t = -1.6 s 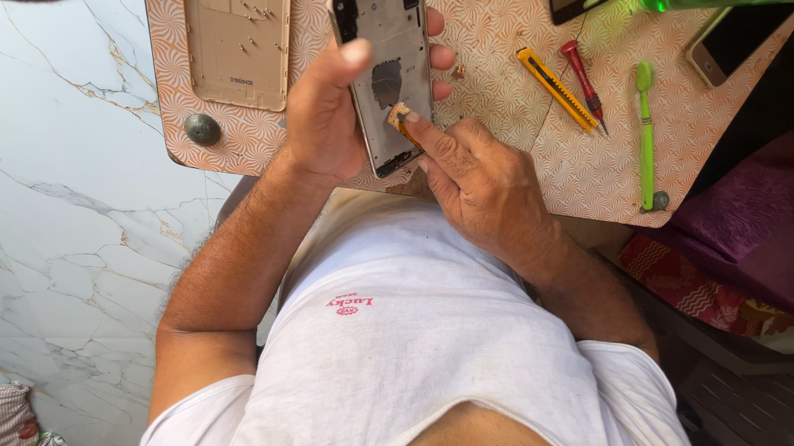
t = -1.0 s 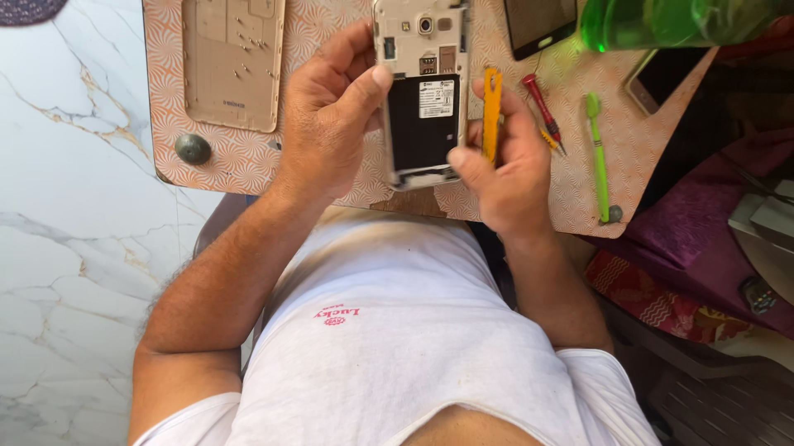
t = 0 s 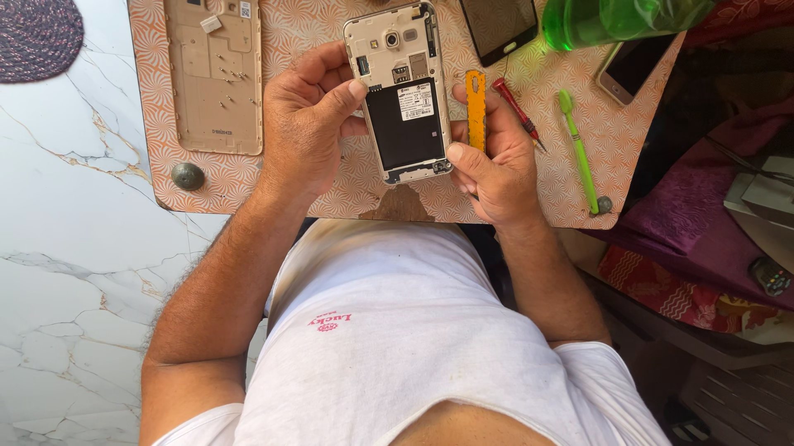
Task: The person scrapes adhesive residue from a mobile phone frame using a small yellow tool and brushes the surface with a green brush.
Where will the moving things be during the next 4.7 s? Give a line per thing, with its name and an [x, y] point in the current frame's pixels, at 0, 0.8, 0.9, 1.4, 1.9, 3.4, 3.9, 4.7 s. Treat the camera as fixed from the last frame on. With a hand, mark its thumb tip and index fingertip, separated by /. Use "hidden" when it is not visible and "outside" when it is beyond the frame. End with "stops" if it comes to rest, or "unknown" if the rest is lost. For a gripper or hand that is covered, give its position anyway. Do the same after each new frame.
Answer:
disassembled phone frame: [399, 93] [386, 102] [373, 113] [379, 135] [379, 142] [372, 130] stops
flat yellow scraper blade: [476, 119] [462, 163] [449, 179] [423, 188] [449, 198] [470, 151] [468, 146] [465, 145]
left hand: [360, 85]/[361, 44] [373, 110]/[365, 26] [349, 104]/[374, 33] [295, 75]/[412, 73] [291, 68]/[412, 75] [285, 63]/[402, 66] stops
right hand: [453, 151]/[461, 93] [417, 189]/[454, 125] [401, 196]/[435, 133] [384, 202]/[410, 145] [404, 210]/[433, 156] [424, 176]/[456, 124] [424, 171]/[453, 123] [421, 170]/[449, 119]

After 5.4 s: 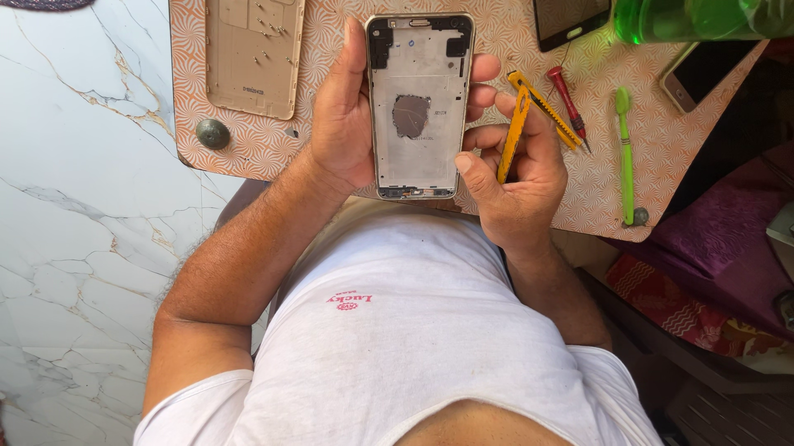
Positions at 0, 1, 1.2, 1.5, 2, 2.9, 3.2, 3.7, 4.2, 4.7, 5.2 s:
disassembled phone frame: [418, 107] [420, 110] [419, 111] [421, 112] [421, 112] [415, 109] [419, 107] [420, 98] [411, 94] [411, 95] [468, 96]
flat yellow scraper blade: [514, 136] [511, 134] [511, 135] [511, 136] [510, 136] [575, 200] [563, 189] [586, 189] stops
left hand: [339, 24]/[464, 43] [345, 27]/[462, 45] [345, 30]/[465, 42] [346, 29]/[464, 47] [344, 29]/[463, 49] [340, 38]/[440, 65] [344, 42]/[438, 64] [344, 32]/[443, 65] [346, 37]/[439, 64] [350, 40]/[430, 66] [438, 84]/[436, 52]
right hand: [463, 157]/[502, 106] [461, 156]/[500, 101] [461, 155]/[498, 101] [462, 156]/[499, 101] [462, 156]/[499, 102] [566, 209]/[580, 171] [559, 203]/[571, 173] [438, 200]/[462, 160] [439, 192]/[452, 186] [434, 189]/[455, 180] [489, 159]/[494, 136]

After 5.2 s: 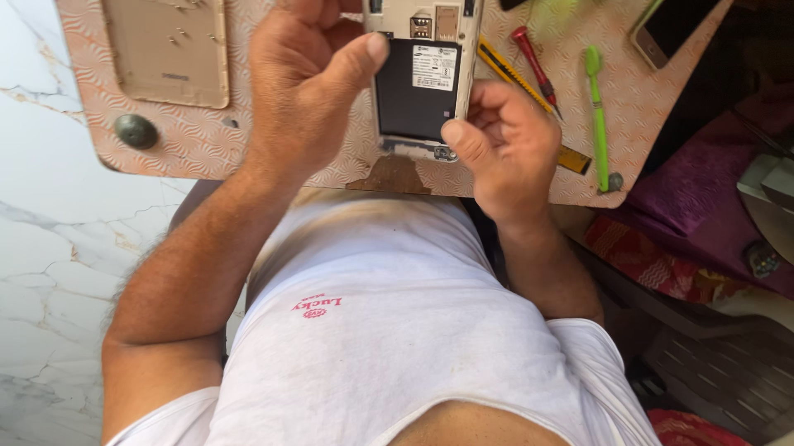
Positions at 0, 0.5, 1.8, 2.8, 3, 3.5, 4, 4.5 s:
disassembled phone frame: [422, 52] [428, 49] [421, 57] [430, 69] [430, 65] [429, 65] [428, 66] [419, 70]
left hand: [383, 39]/outside [378, 38]/[370, 23] [403, 66]/outside [357, 73]/outside [362, 66]/outside [360, 69]/outside [358, 72]/outside [370, 41]/[358, 2]
right hand: [453, 126]/[457, 98] [482, 108]/[464, 85] [448, 104]/[461, 105] [466, 113]/[469, 98] [466, 110]/[471, 97] [463, 110]/[466, 97] [461, 109]/[463, 97] [453, 110]/[459, 99]

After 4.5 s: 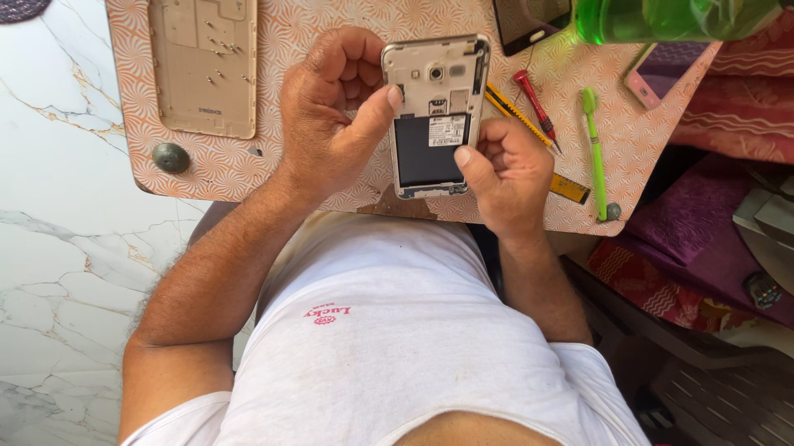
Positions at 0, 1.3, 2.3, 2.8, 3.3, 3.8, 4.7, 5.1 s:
disassembled phone frame: [434, 116] [430, 123] [428, 125] [427, 125] [427, 125] [428, 120] [381, 112] [378, 116]
left hand: [394, 92]/[386, 62] [371, 103]/[381, 76] [374, 103]/[383, 77] [371, 106]/[381, 76] [372, 106]/[382, 78] [370, 96]/[375, 60] [305, 56]/[410, 44] [304, 49]/[418, 50]
right hand: [463, 150]/[469, 141] [459, 153]/[465, 141] [457, 156]/[462, 142] [456, 156]/[461, 142] [456, 156]/[461, 142] [457, 155]/[462, 143] [387, 178]/[403, 158] [412, 172]/[422, 165]

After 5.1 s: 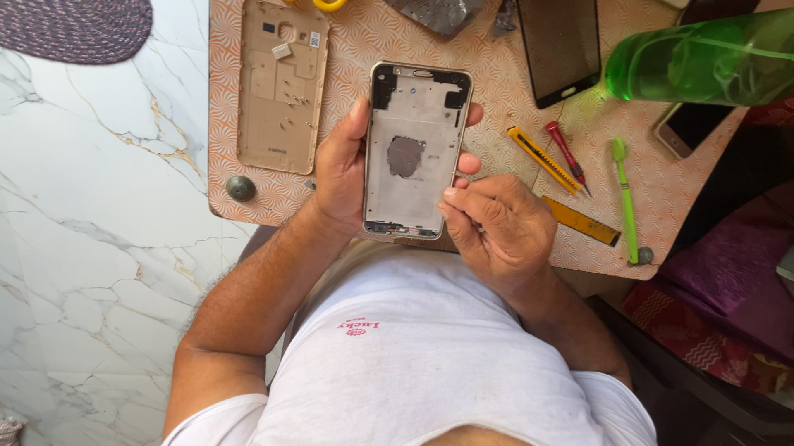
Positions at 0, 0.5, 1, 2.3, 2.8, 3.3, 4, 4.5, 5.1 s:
disassembled phone frame: [413, 151] [414, 152] [426, 149] [454, 149] [463, 147] [464, 157] [467, 164] [473, 150] [474, 151]
left hand: [355, 95]/[450, 97] [357, 95]/[450, 98] [370, 100]/[439, 104] [403, 115]/[414, 131] [414, 123]/[436, 129] [424, 140]/[444, 111] [426, 145]/[446, 111] [438, 170]/[445, 136] [421, 141]/[408, 120]
right hand: [441, 202]/[450, 195] [440, 206]/[457, 187] [457, 196]/[480, 166] [500, 179]/[498, 156] [504, 179]/[505, 151] [502, 188]/[508, 160] [505, 198]/[517, 166] [470, 227]/[474, 141] [547, 179]/[445, 154]

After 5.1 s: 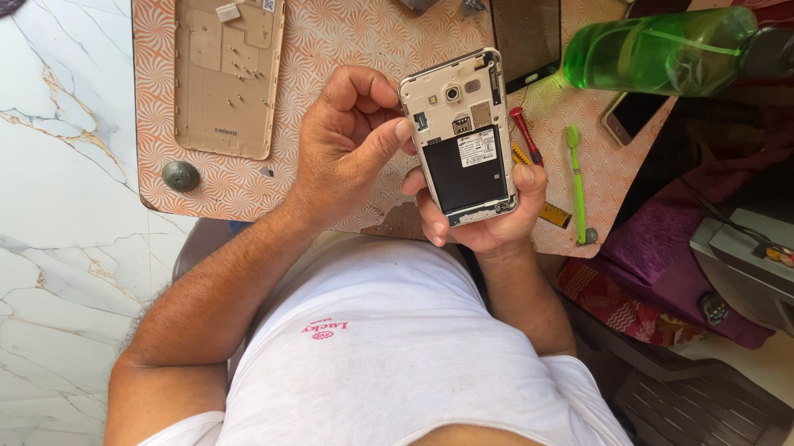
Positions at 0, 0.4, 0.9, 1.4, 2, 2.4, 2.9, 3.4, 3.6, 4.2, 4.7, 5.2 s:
disassembled phone frame: [460, 136] [437, 145] [415, 148] [416, 147] [408, 147] [408, 147] [410, 149] [411, 160] [412, 166] [410, 161] stops
left hand: [405, 124]/[391, 101] [402, 136]/[408, 98] [402, 153]/[412, 124] [401, 146]/[411, 123] [397, 142]/[407, 115] [397, 145]/[407, 118] [398, 145]/[410, 120] [402, 147]/[412, 117] [404, 151]/[417, 124] [403, 146]/[413, 116] stops
right hand: [531, 166]/[426, 138] [458, 221]/[445, 134] [396, 209]/[453, 140] [434, 197]/[475, 134] [469, 183]/[471, 147] [471, 182]/[470, 146] [471, 182]/[468, 147] [469, 160]/[460, 140] [462, 151]/[457, 153] [469, 158]/[461, 160] [471, 204]/[460, 189] [469, 202]/[462, 194]

